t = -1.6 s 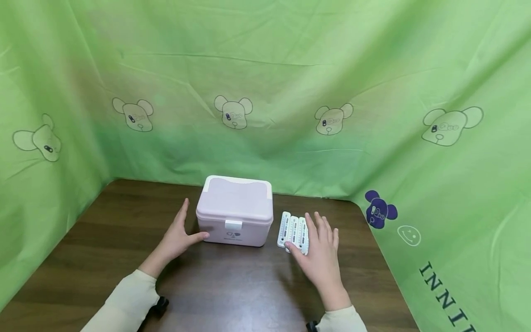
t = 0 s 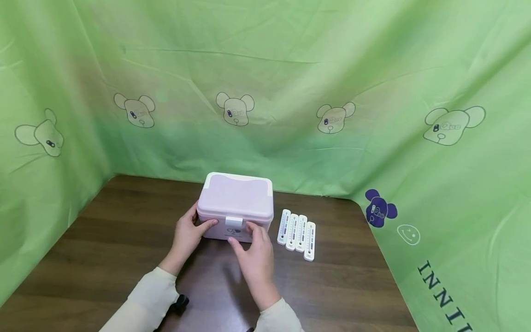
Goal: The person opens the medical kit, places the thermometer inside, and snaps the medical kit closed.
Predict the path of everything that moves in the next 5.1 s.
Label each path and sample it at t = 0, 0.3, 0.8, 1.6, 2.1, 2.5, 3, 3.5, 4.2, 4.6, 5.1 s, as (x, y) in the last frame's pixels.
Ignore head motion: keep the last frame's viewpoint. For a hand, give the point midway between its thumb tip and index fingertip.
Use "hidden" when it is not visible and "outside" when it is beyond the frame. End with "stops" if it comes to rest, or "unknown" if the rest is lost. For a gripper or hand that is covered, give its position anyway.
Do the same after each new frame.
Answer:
right hand: (253, 230) (249, 227) (247, 223) (248, 221) (249, 221) (249, 221) (249, 221) (249, 223) (250, 227) (252, 229) (264, 228)

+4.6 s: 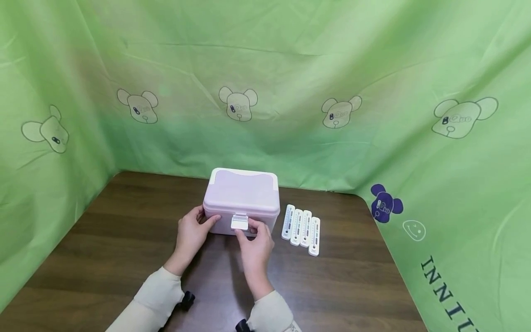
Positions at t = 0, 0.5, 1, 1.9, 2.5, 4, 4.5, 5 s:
left hand: (229, 211) (227, 211) (226, 202) (228, 199) (227, 169) (230, 173) stops
right hand: (256, 225) (269, 225) (293, 213) (298, 207) (302, 178) (291, 180) stops

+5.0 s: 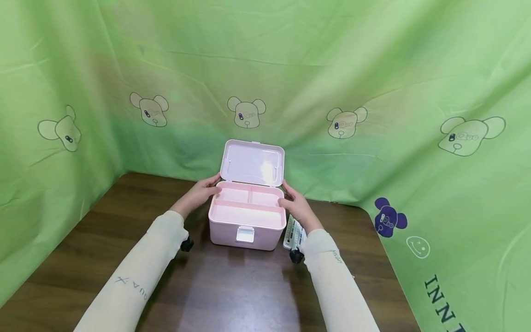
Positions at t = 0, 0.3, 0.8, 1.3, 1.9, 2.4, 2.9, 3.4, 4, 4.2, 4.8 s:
left hand: (235, 180) (236, 181) (236, 184) (236, 187) (233, 190) (233, 209) (231, 217) stops
right hand: (295, 190) (295, 191) (295, 196) (295, 198) (298, 200) (316, 220) (333, 228) (336, 236) (328, 258) (328, 261) (337, 259)

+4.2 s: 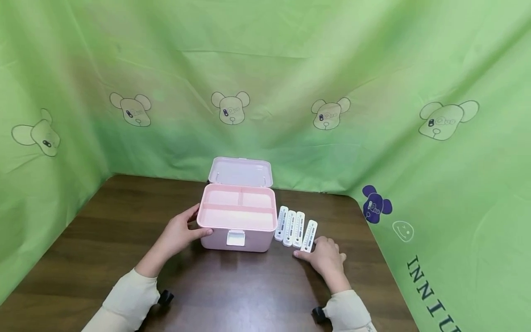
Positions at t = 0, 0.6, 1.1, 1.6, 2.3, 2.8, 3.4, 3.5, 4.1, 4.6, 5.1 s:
thermometer in white case: (309, 237) (312, 233) (317, 232) (318, 225) (304, 216) (295, 206) (274, 206) (271, 207) (255, 216) (249, 220) (238, 221)
right hand: (319, 251) (328, 249) (335, 248) (339, 239) (331, 227) (326, 213) (306, 207) (303, 207) (286, 211) (281, 219) (270, 220)

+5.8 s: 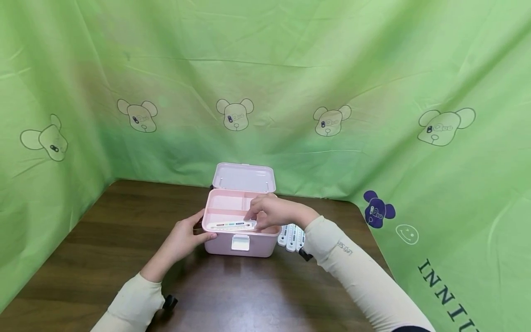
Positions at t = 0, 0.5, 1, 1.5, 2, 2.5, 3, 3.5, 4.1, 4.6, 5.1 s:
thermometer in white case: (300, 237) (300, 237) (300, 237) (300, 237) (300, 237) (300, 237) (300, 237) (304, 234) (306, 233) (309, 232) (314, 230)
right hand: (264, 226) (263, 228) (263, 230) (267, 219) (289, 215) (312, 224) (319, 237) (316, 245) (316, 246) (323, 246) (334, 243)

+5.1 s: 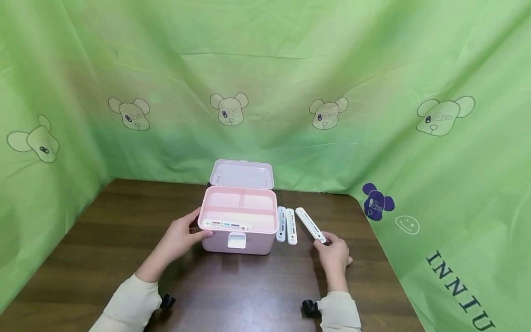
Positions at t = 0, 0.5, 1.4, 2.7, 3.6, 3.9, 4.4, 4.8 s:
thermometer in white case: (311, 226) (305, 210) (285, 205) (258, 211) (233, 214) (230, 216) (224, 218) (224, 218)
right hand: (333, 237) (333, 221) (316, 207) (291, 207) (269, 213) (266, 215) (262, 220) (262, 217)

